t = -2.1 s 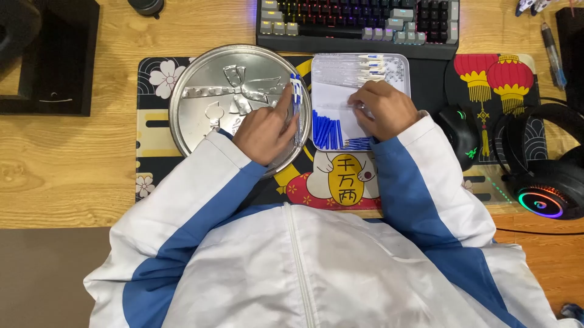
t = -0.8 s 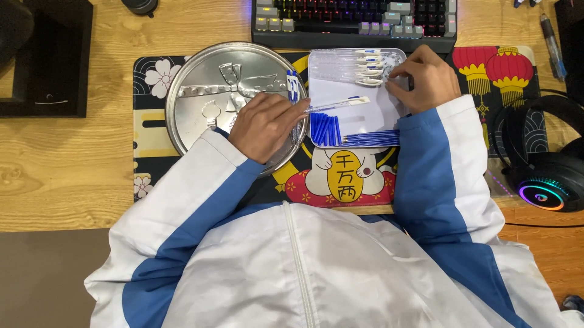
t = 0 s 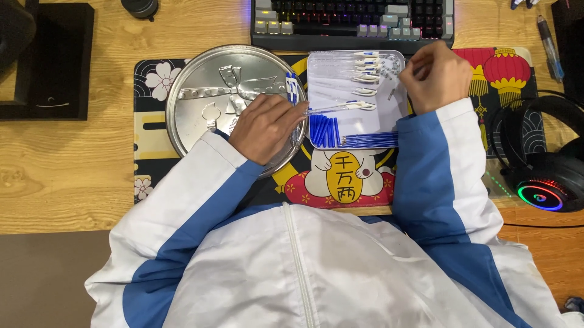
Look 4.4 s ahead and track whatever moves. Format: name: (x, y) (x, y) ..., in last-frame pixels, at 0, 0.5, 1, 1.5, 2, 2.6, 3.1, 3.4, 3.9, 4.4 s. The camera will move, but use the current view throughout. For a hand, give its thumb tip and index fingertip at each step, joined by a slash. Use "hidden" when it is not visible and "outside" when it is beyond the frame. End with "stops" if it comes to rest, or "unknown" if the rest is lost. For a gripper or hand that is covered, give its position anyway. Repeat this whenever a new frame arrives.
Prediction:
clear pen barrel with white clip: (333, 108) (332, 96) (330, 94) (330, 101) (328, 93) (331, 95) (328, 91) (330, 91) (329, 93) (330, 98)
left hand: (301, 120)/(306, 104) (298, 110)/(303, 94) (296, 110)/(300, 94) (294, 113)/(302, 100) (296, 109)/(300, 95) (296, 109)/(302, 95) (294, 108)/(300, 94) (296, 108)/(301, 94) (296, 110)/(301, 95) (295, 112)/(303, 100)
right hand: (411, 65)/(417, 61) (371, 84)/(371, 77) (372, 81)/(372, 76) (362, 90)/(361, 88) (365, 86)/(361, 86) (371, 84)/(365, 82) (381, 76)/(377, 75) (372, 82)/(368, 79) (376, 79)/(370, 79) (367, 96)/(357, 82)

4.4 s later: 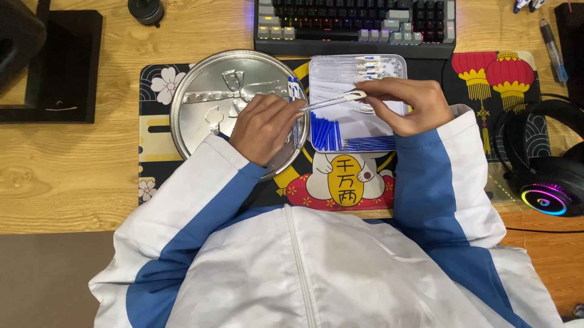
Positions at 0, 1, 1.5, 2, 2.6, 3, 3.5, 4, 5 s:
clear pen barrel with white clip: (332, 101) (332, 102) (313, 77) (326, 94) (332, 100) stops
thin blue ink refill: hidden (368, 139) (377, 118) (383, 117) (435, 75) (434, 74) (361, 91) (324, 103) (325, 105)
right hand: (368, 99)/(359, 86) (362, 143)/(360, 136) (370, 110)/(363, 91) (386, 97)/(381, 82) (397, 86)/(379, 87) (399, 85)/(381, 85) (346, 120)/(341, 107) (341, 133)/(336, 120) (351, 108)/(351, 103)

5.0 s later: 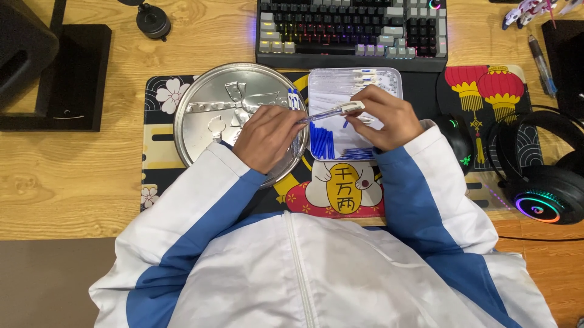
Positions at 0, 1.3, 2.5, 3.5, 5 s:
clear pen barrel with white clip: (330, 113) (330, 112) (332, 116) (335, 130) (331, 132)
blue pen plunger: (348, 121) (377, 103) (382, 103) (364, 131) (362, 126)
left hand: (301, 125)/(307, 117) (301, 124)/(306, 114) (300, 129)/(306, 120) (300, 126)/(307, 124) (315, 147)/(319, 128)
right hand: (348, 118)/(348, 114) (365, 102)/(360, 92) (364, 105)/(364, 104) (371, 135)/(336, 125) (339, 136)/(330, 126)

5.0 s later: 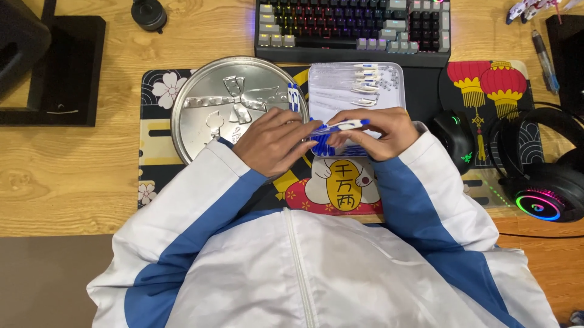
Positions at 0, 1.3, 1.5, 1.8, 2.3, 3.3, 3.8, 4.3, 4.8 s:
clear pen barrel with white clip: (332, 128) (290, 118) (290, 117) (289, 116) (293, 117) (286, 98) stops
clear pen barrel with white clip: (341, 114) (341, 114) (341, 114) (341, 114) (343, 114) (326, 114) (327, 108) stops
blue pen plunger: (364, 122) (286, 88) (286, 88) (285, 87) (287, 86) (284, 82) stops
left hand: (315, 143)/(320, 124) (289, 122)/(280, 103) (293, 118)/(283, 111) (289, 117)/(282, 101) (289, 111)/(289, 90) (302, 126)/(313, 115) stops
right hand: (340, 133)/(331, 123) (361, 97)/(351, 90) (357, 105)/(356, 100) (354, 116)/(355, 108) (357, 118)/(357, 112) (334, 124)/(331, 117) (397, 83)/(397, 80) (382, 99)/(386, 86) (374, 107)/(380, 92)

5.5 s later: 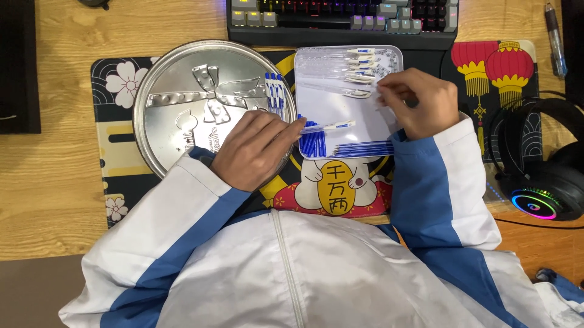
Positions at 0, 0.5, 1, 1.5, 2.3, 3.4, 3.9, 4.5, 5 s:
thin blue ink refill: hidden hidden hidden hidden hidden (368, 145) (367, 150) (386, 104) (411, 134)
small metal spring: (380, 98) (357, 117) (355, 112) (352, 112) hidden hidden hidden hidden hidden
right hand: (384, 85)/(381, 83) (371, 118)/(367, 108) (370, 123)/(365, 111) (367, 120)/(359, 111) (368, 120)/(359, 117) (365, 155)/(363, 138) (366, 153)/(363, 149) (388, 114)/(377, 111) (404, 136)/(386, 139)

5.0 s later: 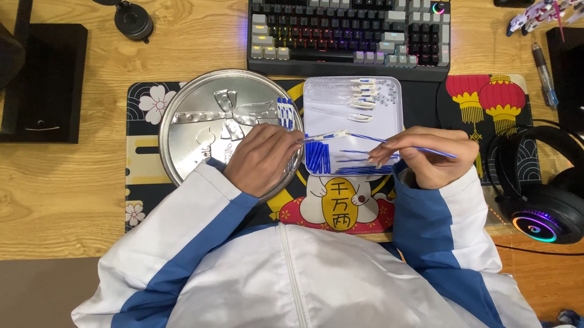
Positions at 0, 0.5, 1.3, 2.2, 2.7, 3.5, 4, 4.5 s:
thin blue ink refill: (403, 146) (385, 147) (315, 144) hidden hidden hidden hidden hidden
blue pen plunger: hidden hidden hidden (326, 156) (353, 137) (356, 135) (355, 134) (360, 134)
right hand: (397, 147)/(382, 150) (380, 149)/(368, 153) (334, 161)/(329, 144) (329, 158)/(324, 148) (352, 137)/(348, 134) (355, 135)/(352, 130) (356, 135)/(353, 132) (359, 134)/(361, 131)

